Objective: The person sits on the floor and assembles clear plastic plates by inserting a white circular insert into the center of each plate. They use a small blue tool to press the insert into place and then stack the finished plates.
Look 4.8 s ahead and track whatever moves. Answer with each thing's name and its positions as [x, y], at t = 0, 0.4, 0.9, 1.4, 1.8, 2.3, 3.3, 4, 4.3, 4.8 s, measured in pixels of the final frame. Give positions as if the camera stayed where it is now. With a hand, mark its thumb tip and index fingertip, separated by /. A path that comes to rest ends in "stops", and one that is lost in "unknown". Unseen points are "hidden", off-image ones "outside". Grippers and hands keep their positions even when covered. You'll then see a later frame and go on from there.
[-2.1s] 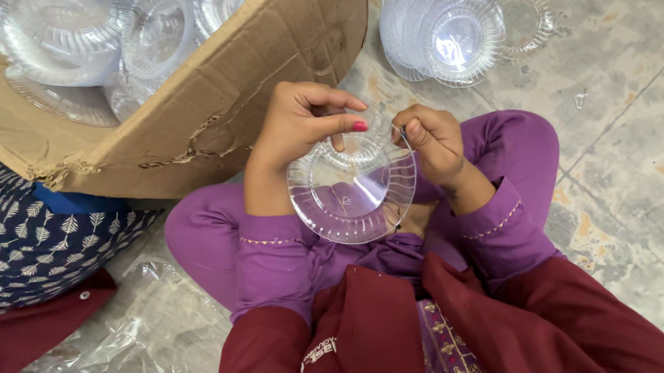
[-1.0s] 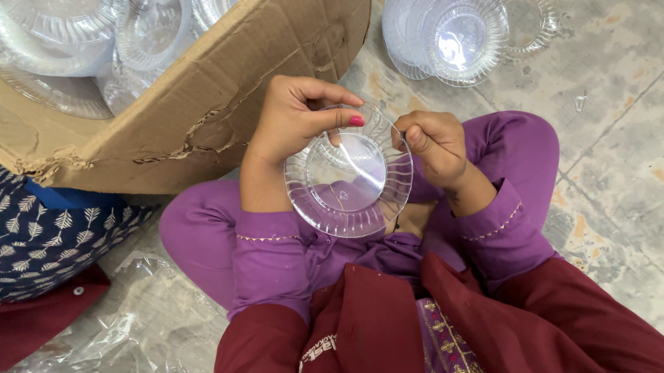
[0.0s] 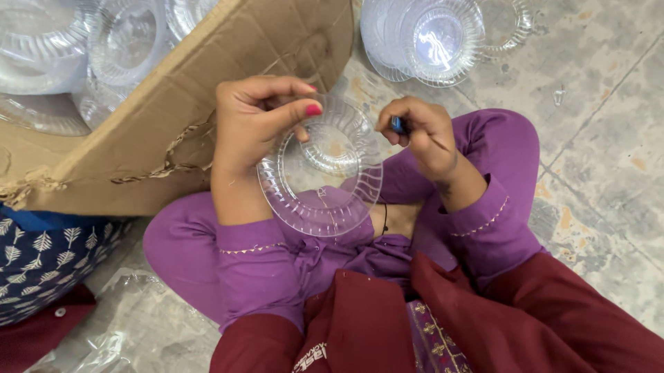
blue-handled knife tool: [397, 124] [350, 160] [347, 147] [359, 114] [352, 100] [323, 34] hidden [304, 102] [354, 78] [357, 153]
clear fluted plastic plate: [321, 168] [321, 181] [317, 170] [297, 141] [299, 128] [287, 89] [274, 120] [300, 106] [345, 77] [360, 102]
left hand: [317, 104]/[310, 90] [301, 142]/[300, 131] [294, 128]/[290, 117] [275, 92]/[267, 78] [297, 103]/[295, 96] [265, 41]/[262, 34] [265, 103]/[267, 96] [286, 98]/[280, 91] [313, 86]/[309, 76] [347, 137]/[350, 118]
right hand: [405, 141]/[375, 124] [358, 229]/[355, 162] [346, 212]/[351, 160] [342, 131]/[345, 124] [327, 96]/[329, 87] [309, 46]/[314, 38] [264, 113]/[265, 102] [290, 99]/[292, 79] [340, 90]/[344, 74] [357, 155]/[362, 141]

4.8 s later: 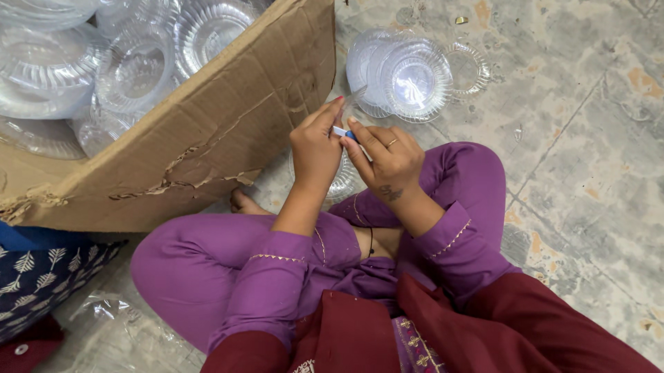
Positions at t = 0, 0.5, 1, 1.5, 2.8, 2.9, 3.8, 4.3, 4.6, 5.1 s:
blue-handled knife tool: [349, 135] [393, 151] [400, 122] [406, 96] [371, 112] [351, 117] [281, 45] [305, 48] [307, 53] [310, 110]
clear fluted plastic plate: [348, 109] [371, 128] [376, 133] [356, 109] [379, 51] stops
clear fluted plastic plate: [327, 169] [327, 169] [327, 169] [327, 169] [327, 169] [300, 141] [216, 62] [232, 57] [245, 46] [238, 86]
left hand: [336, 122]/[339, 97] [370, 147]/[375, 129] [370, 161]/[379, 143] [330, 111]/[327, 99] [307, 101]/[286, 88] [312, 136]/[280, 101] [177, 53]/[184, 42] [209, 41]/[212, 31] [218, 68]/[216, 35] [269, 107]/[265, 78]
right hand: [348, 138]/[356, 117] [393, 151]/[399, 137] [405, 145]/[406, 137] [396, 95]/[385, 93] [356, 80]/[346, 85] [339, 82]/[330, 85] [261, 55]/[263, 52] [279, 40]/[279, 34] [296, 57]/[293, 56] [290, 124]/[306, 122]

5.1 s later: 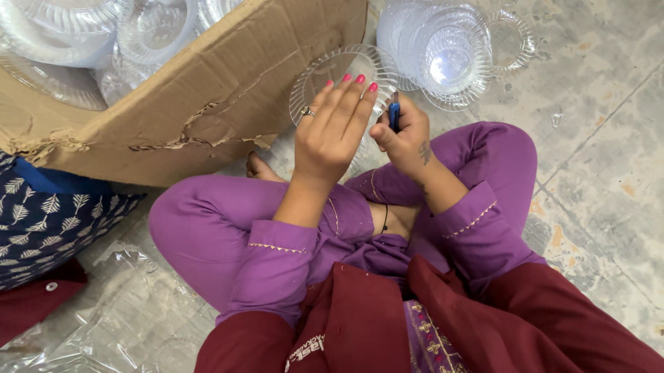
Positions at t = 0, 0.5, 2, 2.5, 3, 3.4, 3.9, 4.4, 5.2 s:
blue-handled knife tool: [394, 114] [410, 131] [413, 114] [414, 105] [432, 102] [413, 115] [387, 141] [392, 127] [378, 135]
clear fluted plastic plate: [344, 93] [388, 153] [362, 90] [363, 142] [373, 109] [357, 107] [324, 109] [337, 119] [336, 136]
left hand: [364, 114]/[368, 84] [365, 138]/[380, 119] [318, 101]/[295, 64] [316, 102]/[325, 72] [321, 95]/[319, 69] [329, 102]/[330, 79] [323, 120]/[331, 92] [357, 141]/[356, 110] [348, 139]/[349, 109]
right hand: [374, 128]/[384, 124] [397, 125]/[397, 126] [396, 94]/[396, 96] [384, 98]/[381, 97] [410, 77]/[406, 76] [401, 83]/[403, 76] [392, 106]/[375, 106] [358, 157]/[387, 127] [353, 144]/[376, 127]

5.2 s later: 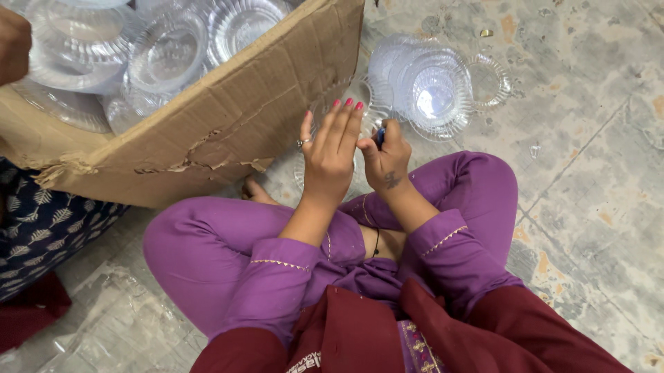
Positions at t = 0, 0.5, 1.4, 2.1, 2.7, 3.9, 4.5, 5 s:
blue-handled knife tool: [381, 136] [366, 130] hidden [381, 85] [378, 84] [369, 86] [368, 104] [365, 117]
clear fluted plastic plate: [351, 117] [348, 116] [337, 92] [336, 80] [337, 73] [328, 82] [319, 85] [323, 87]
left hand: [354, 137]/[356, 108] [349, 129]/[349, 103] [347, 98]/[348, 86] [338, 86]/[337, 69] [323, 79]/[325, 63] [314, 78]/[323, 64] [313, 93]/[321, 75] [320, 100]/[327, 78]
right hand: [358, 142]/[378, 130] [354, 130]/[363, 129] [369, 90]/[361, 114] [365, 79]/[371, 70] [361, 76]/[375, 45] [351, 93]/[357, 91] [340, 127]/[355, 107] [341, 130]/[361, 116]

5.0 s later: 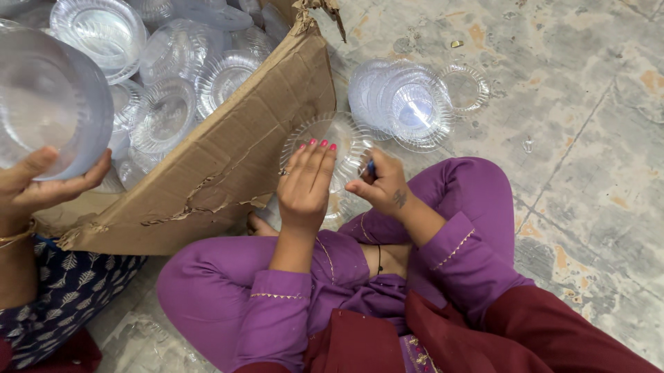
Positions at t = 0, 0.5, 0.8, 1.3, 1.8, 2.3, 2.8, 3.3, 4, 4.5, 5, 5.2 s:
blue-handled knife tool: [370, 167] [381, 162] [369, 178] [380, 170] [379, 175] [373, 183] [367, 192] [387, 190] [388, 192] [378, 209] [386, 199] [382, 206]
clear fluted plastic plate: [327, 153] [334, 157] [329, 160] [338, 166] [338, 168] [331, 173] [329, 178] [342, 179] [341, 183] [342, 185] stops
left hand: [326, 164]/[329, 146] [333, 168]/[337, 151] [330, 168]/[333, 151] [341, 177]/[339, 156] [343, 178]/[340, 159] [339, 180]/[335, 161] [342, 184]/[333, 165] [352, 188]/[351, 171] [355, 200]/[351, 177] [353, 198]/[349, 177] [358, 200]/[351, 178] [359, 199]/[352, 177]
right hand: [349, 184]/[366, 164] [358, 192]/[375, 163] [350, 187]/[366, 174] [352, 202]/[371, 164] [352, 201]/[369, 166] [354, 198]/[370, 179] [353, 199]/[365, 189] [389, 173]/[384, 182] [359, 222]/[383, 193] [362, 215]/[375, 199] [366, 217]/[381, 190] [366, 216]/[381, 190]

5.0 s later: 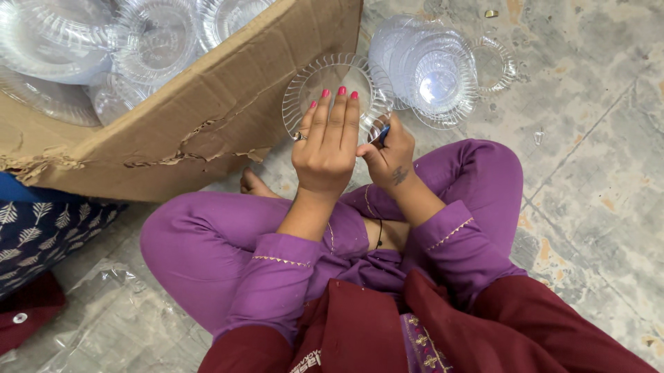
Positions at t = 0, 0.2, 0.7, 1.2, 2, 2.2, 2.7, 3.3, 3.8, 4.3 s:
blue-handled knife tool: [382, 134] [376, 140] [372, 143] [422, 107] [396, 91] [415, 96] [416, 102] [397, 131] [386, 124] [368, 124]
clear fluted plastic plate: [338, 103] [342, 102] [341, 103] [436, 63] [490, 126] [490, 126] [490, 126] hidden hidden hidden
clear fluted plastic plate: hidden hidden hidden [330, 163] [349, 103] [363, 88] [367, 75] [550, 81] stops
stack of clear plastic plates: [54, 35] [54, 35] [54, 35] [54, 35] [54, 35] [54, 35] [54, 35] [54, 35] [61, 23] [50, 4]
left hand: [354, 121]/[350, 94] [356, 120]/[351, 92] [349, 119]/[351, 93] [368, 148]/[346, 88] [309, 83]/[315, 79] [316, 84]/[320, 72] [328, 87]/[318, 65] [354, 91]/[356, 76] outside/[12, 1] outside/[43, 6]
right hand: [358, 148]/[376, 125] [359, 147]/[377, 124] [361, 144]/[369, 141] [409, 106]/[416, 104] [376, 90]/[383, 88] [393, 78]/[394, 81] [406, 74]/[408, 75] [408, 85]/[404, 91] [375, 92]/[376, 97] [355, 98]/[357, 101]

